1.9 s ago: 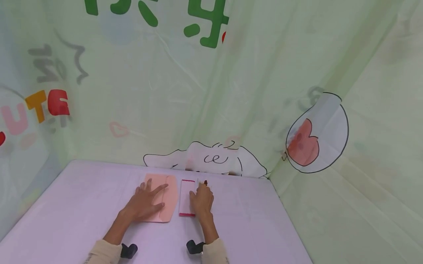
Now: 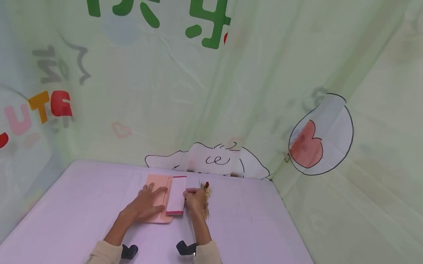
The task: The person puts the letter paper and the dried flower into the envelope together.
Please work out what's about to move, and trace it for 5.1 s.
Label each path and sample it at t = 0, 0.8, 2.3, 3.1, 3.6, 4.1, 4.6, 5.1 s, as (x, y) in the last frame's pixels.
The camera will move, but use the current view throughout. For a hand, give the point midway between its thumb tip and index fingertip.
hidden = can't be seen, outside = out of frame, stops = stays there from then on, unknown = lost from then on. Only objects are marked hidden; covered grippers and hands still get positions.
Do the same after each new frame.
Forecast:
white letter paper with red edges: (176, 195) (172, 198) (167, 198) (165, 199) (164, 199) hidden hidden hidden
right hand: (196, 191) (190, 193) (182, 192) (179, 192) (177, 192) (176, 192) (175, 193) (194, 187)

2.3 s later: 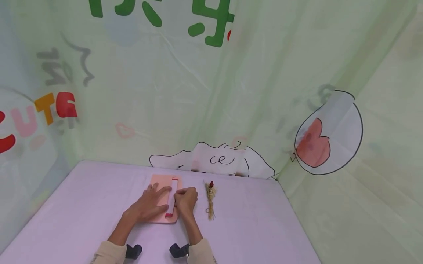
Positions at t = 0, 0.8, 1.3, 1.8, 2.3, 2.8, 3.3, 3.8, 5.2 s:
right hand: (187, 192) (184, 192) (181, 192) (180, 192) (180, 193) (198, 187) (224, 191) (223, 193) (217, 189)

